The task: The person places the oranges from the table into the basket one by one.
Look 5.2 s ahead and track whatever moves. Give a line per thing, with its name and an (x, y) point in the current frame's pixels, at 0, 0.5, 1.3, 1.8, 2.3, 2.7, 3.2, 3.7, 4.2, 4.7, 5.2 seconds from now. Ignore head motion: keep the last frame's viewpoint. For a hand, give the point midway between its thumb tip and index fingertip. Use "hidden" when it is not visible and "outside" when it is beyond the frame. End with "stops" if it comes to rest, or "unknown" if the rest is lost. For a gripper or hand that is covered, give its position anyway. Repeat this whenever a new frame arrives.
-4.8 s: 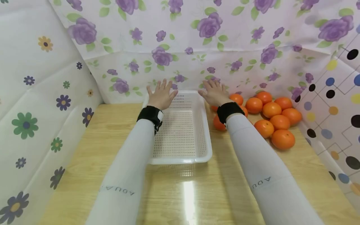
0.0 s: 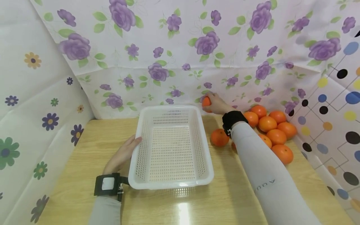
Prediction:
orange: hidden (189, 99) (158, 118) (156, 127) (154, 128) (154, 128) (157, 128) stops

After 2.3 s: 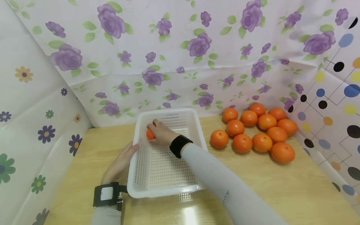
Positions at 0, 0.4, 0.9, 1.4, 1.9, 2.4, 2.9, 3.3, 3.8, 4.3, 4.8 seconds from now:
right hand: (148, 133) (147, 132) (147, 122) (158, 105) (182, 100) (198, 104) (206, 112) (208, 123) unknown

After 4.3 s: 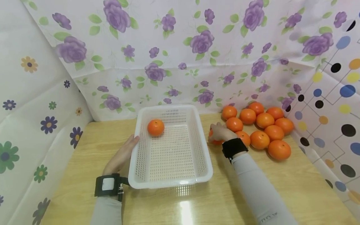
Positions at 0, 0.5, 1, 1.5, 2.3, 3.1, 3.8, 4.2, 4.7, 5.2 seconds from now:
orange: (217, 136) (216, 136) (216, 132) (207, 112) (176, 110) (172, 120) (172, 126) stops

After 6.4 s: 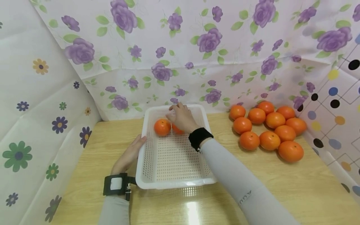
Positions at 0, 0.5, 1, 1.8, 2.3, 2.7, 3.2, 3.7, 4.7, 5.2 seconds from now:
right hand: (166, 112) (180, 92) (207, 89) (227, 98) (275, 141) (273, 143) (275, 143) (278, 135) unknown

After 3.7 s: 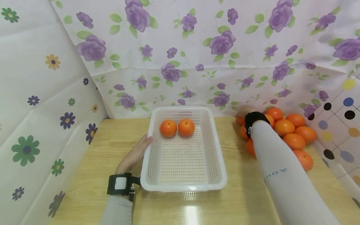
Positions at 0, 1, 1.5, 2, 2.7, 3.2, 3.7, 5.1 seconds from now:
orange: (242, 117) hidden hidden (226, 104) (195, 108) (171, 126) (165, 138) (167, 143)

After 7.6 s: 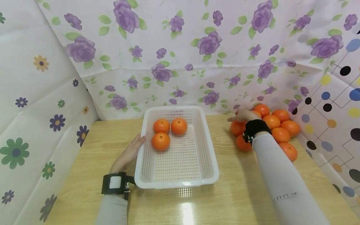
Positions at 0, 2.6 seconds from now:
orange: (238, 128) (201, 113)
right hand: (242, 117) (189, 112)

